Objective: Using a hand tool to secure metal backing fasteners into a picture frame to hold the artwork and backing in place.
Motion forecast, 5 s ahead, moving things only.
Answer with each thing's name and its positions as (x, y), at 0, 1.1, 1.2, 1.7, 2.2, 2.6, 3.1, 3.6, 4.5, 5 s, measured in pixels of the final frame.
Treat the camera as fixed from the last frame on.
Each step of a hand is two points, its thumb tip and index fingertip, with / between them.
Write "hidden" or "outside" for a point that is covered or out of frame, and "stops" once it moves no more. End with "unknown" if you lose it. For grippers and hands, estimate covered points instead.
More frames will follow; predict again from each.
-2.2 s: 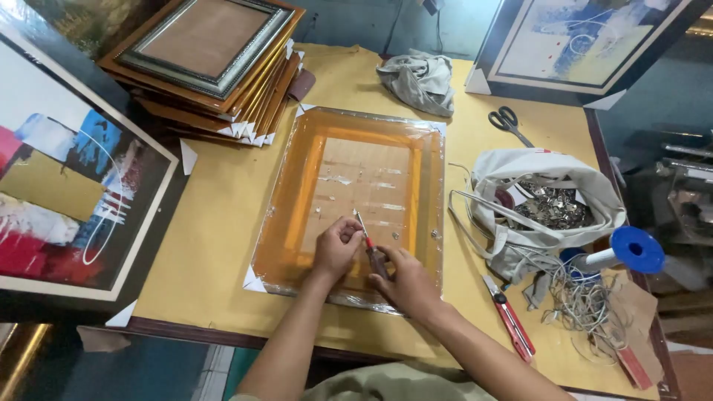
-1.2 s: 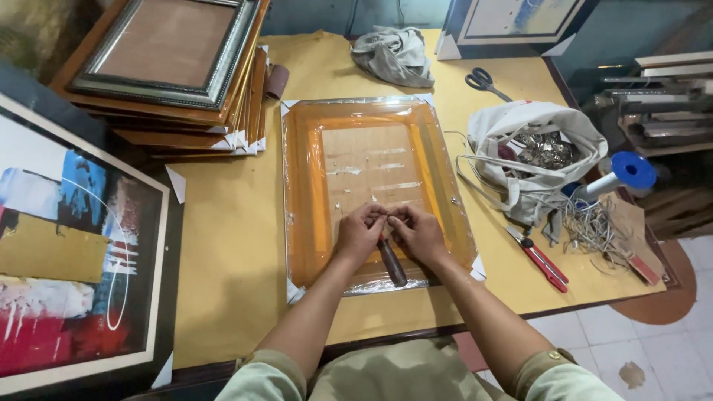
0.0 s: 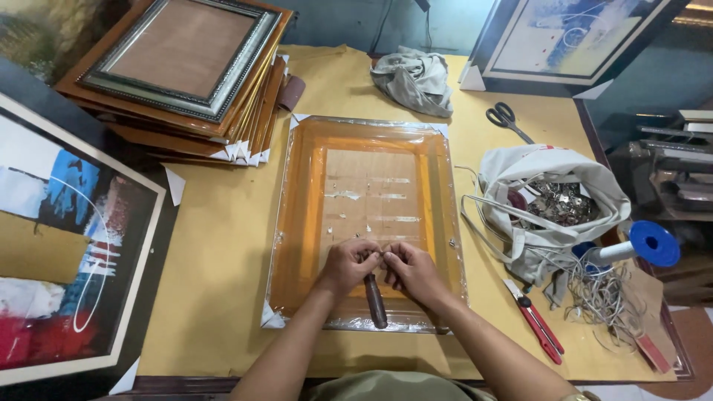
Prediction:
small metal hanger fastener: (382, 253) (383, 254) (383, 254) (383, 251) (381, 249) (380, 247) (371, 238) (380, 244) stops
left hand: (381, 256)/(384, 252) (385, 258)/(385, 253) (385, 258)/(385, 253) (383, 255)/(385, 249) (381, 250)/(383, 251) (380, 249)/(381, 240) (370, 241)/(374, 233) (377, 247)/(377, 242) (377, 249)/(379, 246) (380, 253)/(379, 251)
right hand: (385, 255)/(381, 258) (385, 252)/(381, 260) (384, 252)/(381, 259) (384, 257)/(383, 258) (380, 257)/(381, 261) (385, 256)/(385, 253) (415, 251)/(414, 245) (382, 250)/(380, 242) (382, 246)/(383, 248) (383, 251)/(380, 251)

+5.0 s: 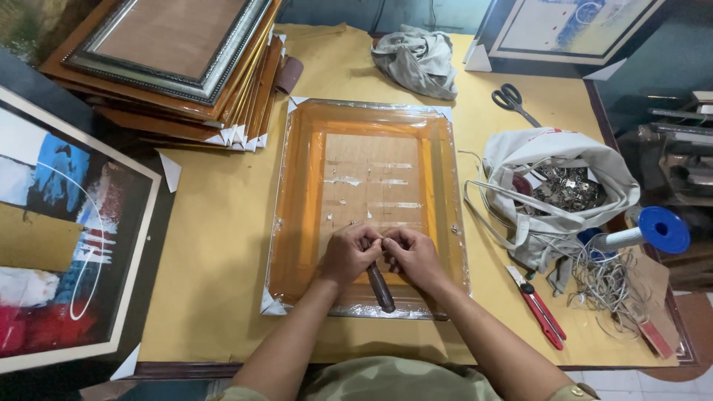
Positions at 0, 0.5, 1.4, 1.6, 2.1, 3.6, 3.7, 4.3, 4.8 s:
left hand: (380, 242)/(379, 240) (377, 237)/(378, 235) (367, 242)/(363, 240) (372, 234)/(368, 234) (378, 243)/(371, 231) (378, 242)/(374, 241) stops
right hand: (384, 240)/(380, 240) (388, 241)/(384, 238) (386, 243)/(386, 241) (389, 242)/(388, 238) (393, 233)/(394, 229) (387, 239)/(385, 235) stops

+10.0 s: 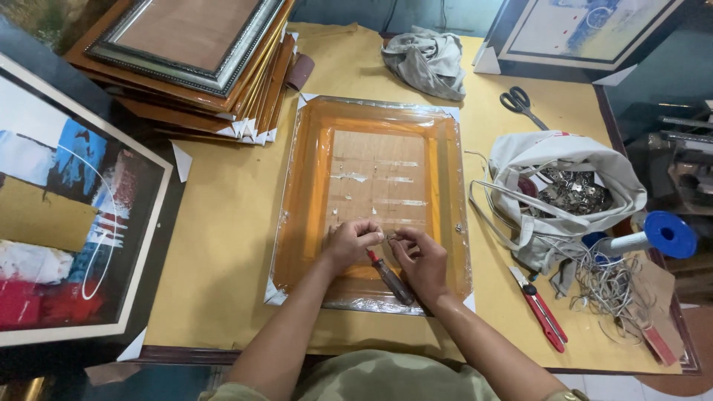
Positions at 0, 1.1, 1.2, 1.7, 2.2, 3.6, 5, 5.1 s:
small metal hanger fastener: (387, 235) (386, 237) (387, 237) (370, 221) (373, 223) (385, 229) (397, 234) (396, 234)
left hand: (378, 237)/(379, 236) (385, 240)/(383, 238) (385, 239)/(383, 237) (366, 225)/(365, 224) (369, 227)/(368, 225) (381, 232)/(381, 234) (391, 233)/(388, 236) (393, 234)/(388, 234)
right hand: (392, 242)/(397, 232) (390, 244)/(393, 237) (390, 244)/(392, 234) (391, 239)/(391, 229) (379, 238)/(375, 235) (387, 239)/(386, 230) (449, 219)/(438, 209) (469, 215)/(456, 206)

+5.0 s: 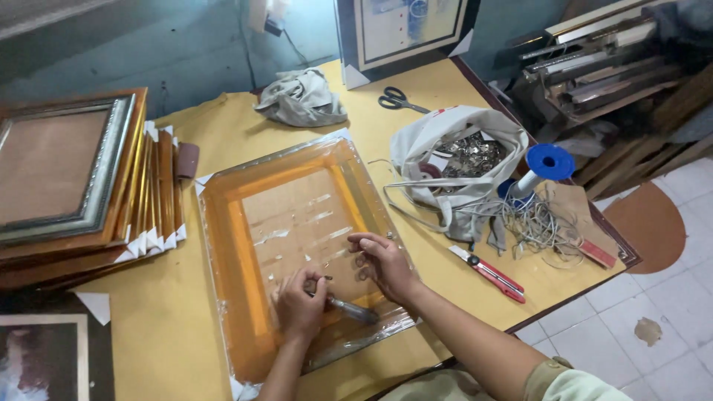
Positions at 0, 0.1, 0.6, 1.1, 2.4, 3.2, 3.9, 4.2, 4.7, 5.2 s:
small metal hanger fastener: (328, 278) (328, 277) (319, 287) (314, 289) (315, 295) stops
left hand: (321, 281)/(320, 284) (325, 279)/(321, 281) (316, 290)/(314, 291) (310, 292)/(309, 294) (311, 298)/(312, 302) (309, 300)/(308, 303) (308, 302)/(307, 304) (310, 298)/(310, 300) (314, 296)/(313, 299) (307, 301)/(310, 301)
right hand: (362, 244)/(350, 239) (377, 233)/(364, 227) (455, 173)/(452, 167) (436, 178)/(444, 193) (461, 170)/(439, 174) (443, 175)/(421, 171) (460, 142)/(455, 138) (438, 154)/(429, 155) (422, 167)/(414, 163) (471, 145)/(461, 136)

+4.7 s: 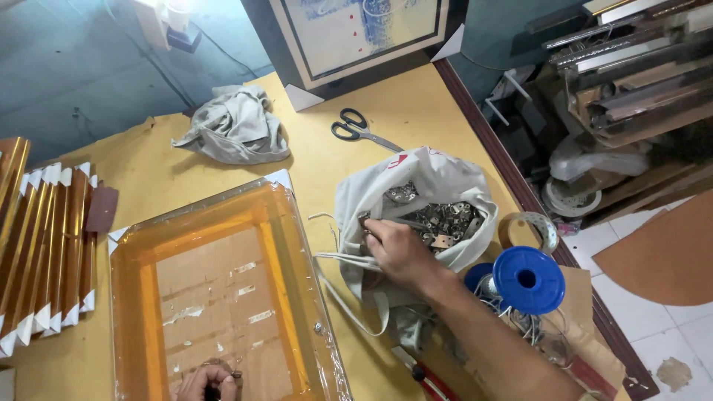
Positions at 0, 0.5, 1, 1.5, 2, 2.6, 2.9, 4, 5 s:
right hand: (367, 236)/(362, 225) (436, 210)/(428, 191) (370, 253)/(357, 244) (443, 222)/(430, 223) (444, 179)/(419, 181) (459, 213)/(438, 213) (463, 207)/(431, 208) (440, 188)/(441, 196) (414, 194)/(407, 186)

